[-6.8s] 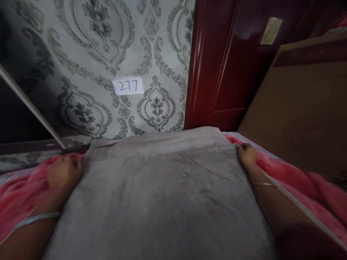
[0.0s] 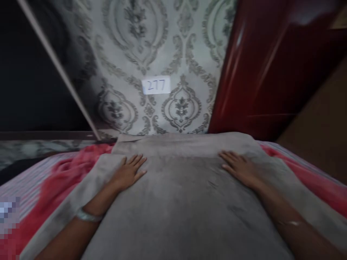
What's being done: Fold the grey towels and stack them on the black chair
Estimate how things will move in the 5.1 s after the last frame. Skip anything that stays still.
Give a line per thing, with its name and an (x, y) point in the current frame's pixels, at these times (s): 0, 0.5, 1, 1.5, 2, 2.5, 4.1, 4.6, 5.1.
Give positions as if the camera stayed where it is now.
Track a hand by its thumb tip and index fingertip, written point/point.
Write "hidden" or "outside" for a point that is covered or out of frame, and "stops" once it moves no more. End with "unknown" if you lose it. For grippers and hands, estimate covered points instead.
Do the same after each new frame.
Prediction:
grey towel: (184, 202) (177, 205) (182, 215) (181, 232) (181, 240) (200, 225) (178, 213) (180, 213) (180, 216)
left hand: (142, 171)/(145, 160) (112, 164)/(112, 156) (91, 185)/(93, 171) (59, 221)/(63, 211) outside/(46, 247) unknown

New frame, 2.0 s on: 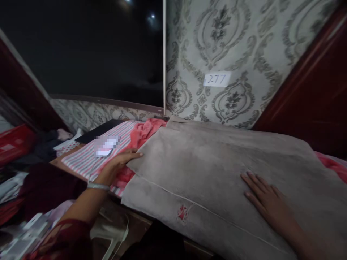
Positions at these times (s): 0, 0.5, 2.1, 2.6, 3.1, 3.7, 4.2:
grey towel: (220, 179) (231, 184) (215, 171) (216, 172) (217, 173) stops
right hand: (245, 193)/(240, 176) (242, 189)/(238, 174) (240, 158)/(242, 149) (244, 161)/(245, 152) (245, 175)/(247, 160) (249, 184)/(255, 189) (253, 187)/(254, 190)

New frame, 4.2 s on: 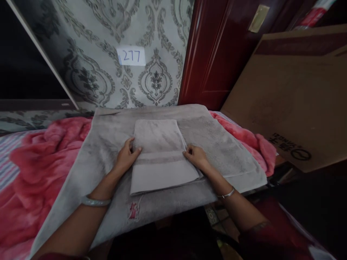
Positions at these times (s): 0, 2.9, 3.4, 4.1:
grey towel: (161, 155) (153, 163) (159, 163) (160, 161)
left hand: (140, 148)/(134, 139) (107, 139)/(107, 133) (139, 133)/(143, 129) (145, 127)/(145, 127)
right hand: (185, 153)/(186, 155) (106, 219)/(106, 201) (158, 177)/(158, 173) (161, 180)/(162, 182)

